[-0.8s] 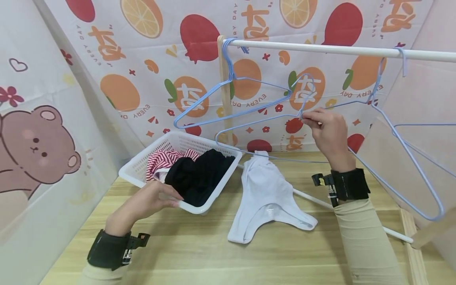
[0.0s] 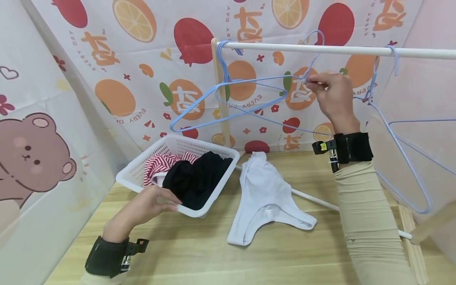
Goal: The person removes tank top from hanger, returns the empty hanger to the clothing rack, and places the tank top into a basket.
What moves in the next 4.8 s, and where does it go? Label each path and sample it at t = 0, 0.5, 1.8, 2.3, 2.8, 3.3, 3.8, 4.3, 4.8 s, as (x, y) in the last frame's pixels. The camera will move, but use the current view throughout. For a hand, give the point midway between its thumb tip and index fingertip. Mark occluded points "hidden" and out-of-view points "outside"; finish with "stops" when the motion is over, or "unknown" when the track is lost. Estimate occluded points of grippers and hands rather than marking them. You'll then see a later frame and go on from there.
light blue wire hanger: (294, 103) (289, 118) (279, 115) stops
white tank top: (265, 198) (265, 198) (265, 198) (260, 195) (260, 195) (256, 195) (256, 192) (257, 191) (260, 187)
right hand: (296, 79) (291, 97) (267, 170) (256, 180) (251, 182) (245, 193) (248, 184) (252, 184) (254, 173)

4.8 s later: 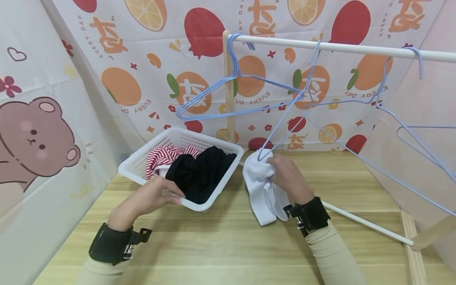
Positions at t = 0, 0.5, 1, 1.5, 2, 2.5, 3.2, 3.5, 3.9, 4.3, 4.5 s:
white tank top: (264, 186) (261, 170) (258, 158) (242, 157) (230, 153) (221, 151) (199, 138) (192, 131) (185, 133) (189, 136) (189, 140)
right hand: (258, 171) (258, 156) (257, 147) (241, 145) (228, 138) (214, 132) (191, 115) (185, 108) (177, 109) (181, 116) (183, 119)

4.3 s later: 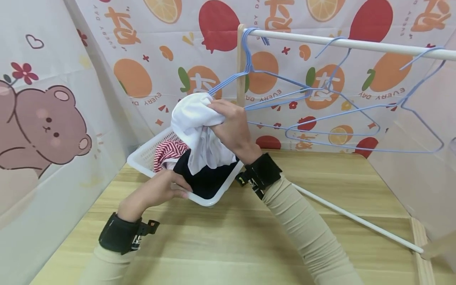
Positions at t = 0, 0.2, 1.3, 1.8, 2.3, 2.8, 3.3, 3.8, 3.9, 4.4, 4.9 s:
white tank top: (200, 131) (200, 135) (181, 128) (181, 139) (181, 147) (180, 149) (177, 151) (179, 151) (179, 151) (180, 151) (182, 152)
right hand: (193, 111) (195, 114) (175, 105) (174, 120) (174, 137) (178, 132) (172, 144) (174, 152) (174, 152) (174, 153) (177, 147)

